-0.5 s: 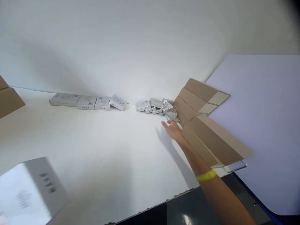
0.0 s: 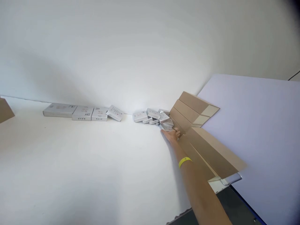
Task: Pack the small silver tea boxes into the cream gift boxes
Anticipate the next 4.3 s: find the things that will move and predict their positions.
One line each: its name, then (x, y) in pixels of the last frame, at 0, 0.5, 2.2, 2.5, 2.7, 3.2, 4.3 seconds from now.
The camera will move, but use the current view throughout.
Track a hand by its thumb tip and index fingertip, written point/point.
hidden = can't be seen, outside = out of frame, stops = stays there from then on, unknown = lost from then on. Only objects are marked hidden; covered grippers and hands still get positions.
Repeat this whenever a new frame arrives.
silver tea box: hidden outside hidden outside outside (87, 189) outside
silver tea box: (167, 125) (109, 189) hidden outside outside (87, 212) outside
silver tea box: (115, 113) (115, 113) (115, 113) (115, 113) (115, 113) (115, 113) (114, 122)
right hand: (166, 128)/(171, 127) (117, 201)/(118, 196) unknown

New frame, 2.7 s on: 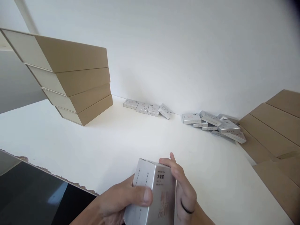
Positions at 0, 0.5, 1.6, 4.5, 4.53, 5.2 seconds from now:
silver tea box: (137, 187) (150, 163) (109, 142) stops
silver tea box: (158, 193) (152, 178) (110, 134) stops
silver tea box: (165, 111) (165, 111) (167, 119) (152, 192) (152, 194) (146, 181)
silver tea box: hidden hidden hidden (194, 182) (194, 182) (154, 166)
silver tea box: hidden hidden hidden (172, 164) (172, 163) (186, 185)
left hand: (154, 198)/(168, 175) (151, 192)/(144, 160) (114, 132)/(107, 124) unknown
right hand: (153, 190)/(175, 170) (157, 189)/(164, 172) (165, 118)/(166, 118) (195, 184)/(195, 167) (197, 184)/(196, 166) (197, 181)/(183, 165)

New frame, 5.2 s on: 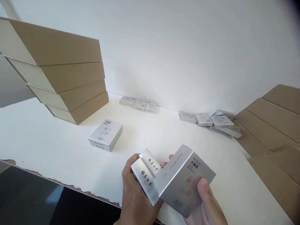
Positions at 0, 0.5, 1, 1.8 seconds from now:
silver tea box: (145, 180) (149, 179) (150, 178) (158, 174)
silver tea box: (152, 164) (160, 171) (161, 168) (159, 156)
silver tea box: (185, 181) (170, 161) (171, 163) (160, 146)
left hand: (160, 177)/(137, 156) (161, 187)/(136, 157) (149, 203)/(152, 149) (155, 216)/(158, 144)
right hand: (196, 177)/(182, 161) (176, 166)/(177, 157) (154, 215)/(179, 162) (141, 185)/(146, 152)

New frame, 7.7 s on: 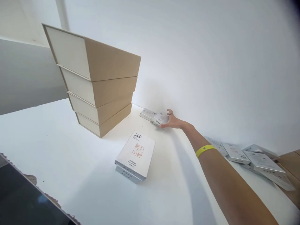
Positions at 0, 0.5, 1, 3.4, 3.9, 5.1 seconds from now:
silver tea box: hidden hidden outside outside (209, 223) outside
silver tea box: (160, 119) (162, 123) (199, 206) (201, 213) (214, 196) (221, 212)
silver tea box: hidden hidden hidden (197, 196) (211, 183) (219, 196)
silver tea box: (148, 114) (148, 114) (148, 114) outside outside (208, 178)
right hand: (161, 123)/(165, 111) (163, 125)/(165, 118) outside/(210, 190) outside outside outside/(208, 186)

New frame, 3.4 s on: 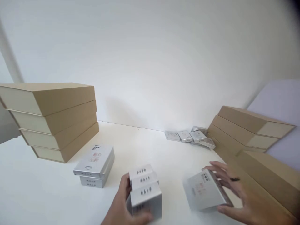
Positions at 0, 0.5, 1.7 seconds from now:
silver tea box: (146, 199) (150, 184) (160, 188)
silver tea box: (144, 180) (153, 167) (158, 174)
silver tea box: (142, 171) (151, 159) (157, 165)
silver tea box: (205, 190) (173, 188) (155, 157)
left hand: (150, 221)/(137, 170) (157, 198)/(145, 162) unknown
right hand: (216, 201)/(207, 165) (186, 205)/(170, 174) (154, 207)/(151, 162)

